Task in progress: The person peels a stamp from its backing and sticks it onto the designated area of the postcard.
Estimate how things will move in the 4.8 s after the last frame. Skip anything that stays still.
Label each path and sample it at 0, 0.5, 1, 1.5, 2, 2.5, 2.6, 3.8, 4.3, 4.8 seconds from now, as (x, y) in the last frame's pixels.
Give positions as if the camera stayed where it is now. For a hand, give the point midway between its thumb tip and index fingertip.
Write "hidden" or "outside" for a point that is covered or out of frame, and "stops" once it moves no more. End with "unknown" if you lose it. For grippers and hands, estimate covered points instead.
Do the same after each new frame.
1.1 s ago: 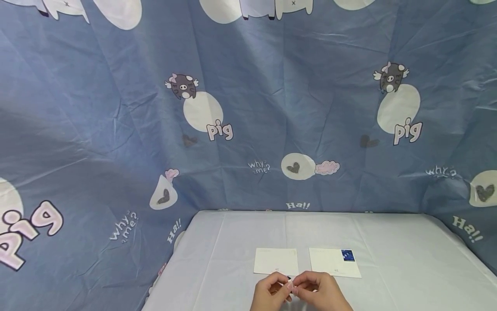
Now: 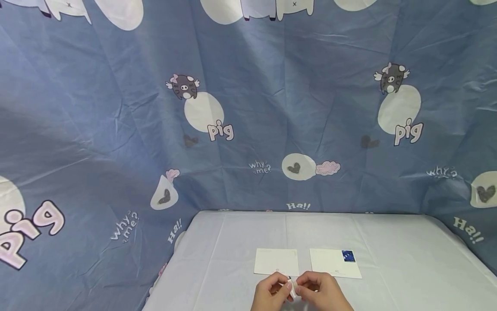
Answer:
blue stamp: (292, 285) (292, 286) (292, 286) (291, 286) (291, 286) (290, 287) (290, 287) (281, 280) stops
clear stamp backing film: (294, 288) (295, 289) (295, 289) (296, 288) (296, 288) (297, 288) (297, 288) (293, 299) (291, 307) (288, 310)
left hand: (287, 284) (287, 284) (287, 283) (286, 284) (285, 283) (285, 284) (285, 284) (276, 279) stops
right hand: (290, 287) (291, 287) (291, 287) (292, 287) (293, 284) (294, 282) (294, 282) (289, 299) (289, 309) outside

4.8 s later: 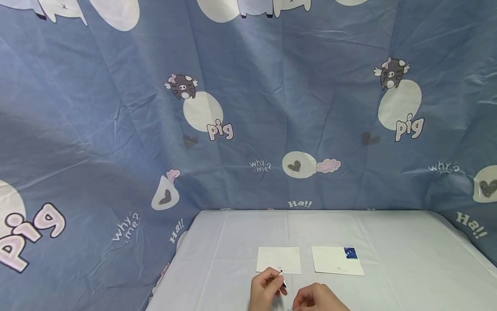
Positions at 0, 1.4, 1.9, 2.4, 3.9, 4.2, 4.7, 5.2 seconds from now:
blue stamp: (283, 280) (294, 285) (295, 284) (295, 283) (294, 256) (294, 252) (293, 244) (293, 247)
left hand: (278, 278) (287, 287) (286, 286) (285, 284) (284, 256) (284, 252) stops
right hand: (290, 310) (290, 288) (291, 285) (294, 284) (294, 259) (294, 254) (293, 247) (293, 250)

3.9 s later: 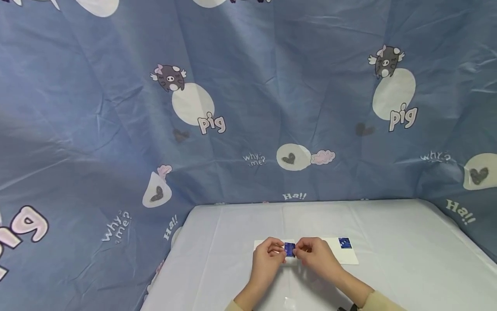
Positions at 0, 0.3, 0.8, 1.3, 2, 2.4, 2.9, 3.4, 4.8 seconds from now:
blue stamp: (290, 250) (289, 245) (288, 237) (288, 240) (289, 243) stops
right hand: (289, 253) (289, 247) (288, 240) (289, 243) stops

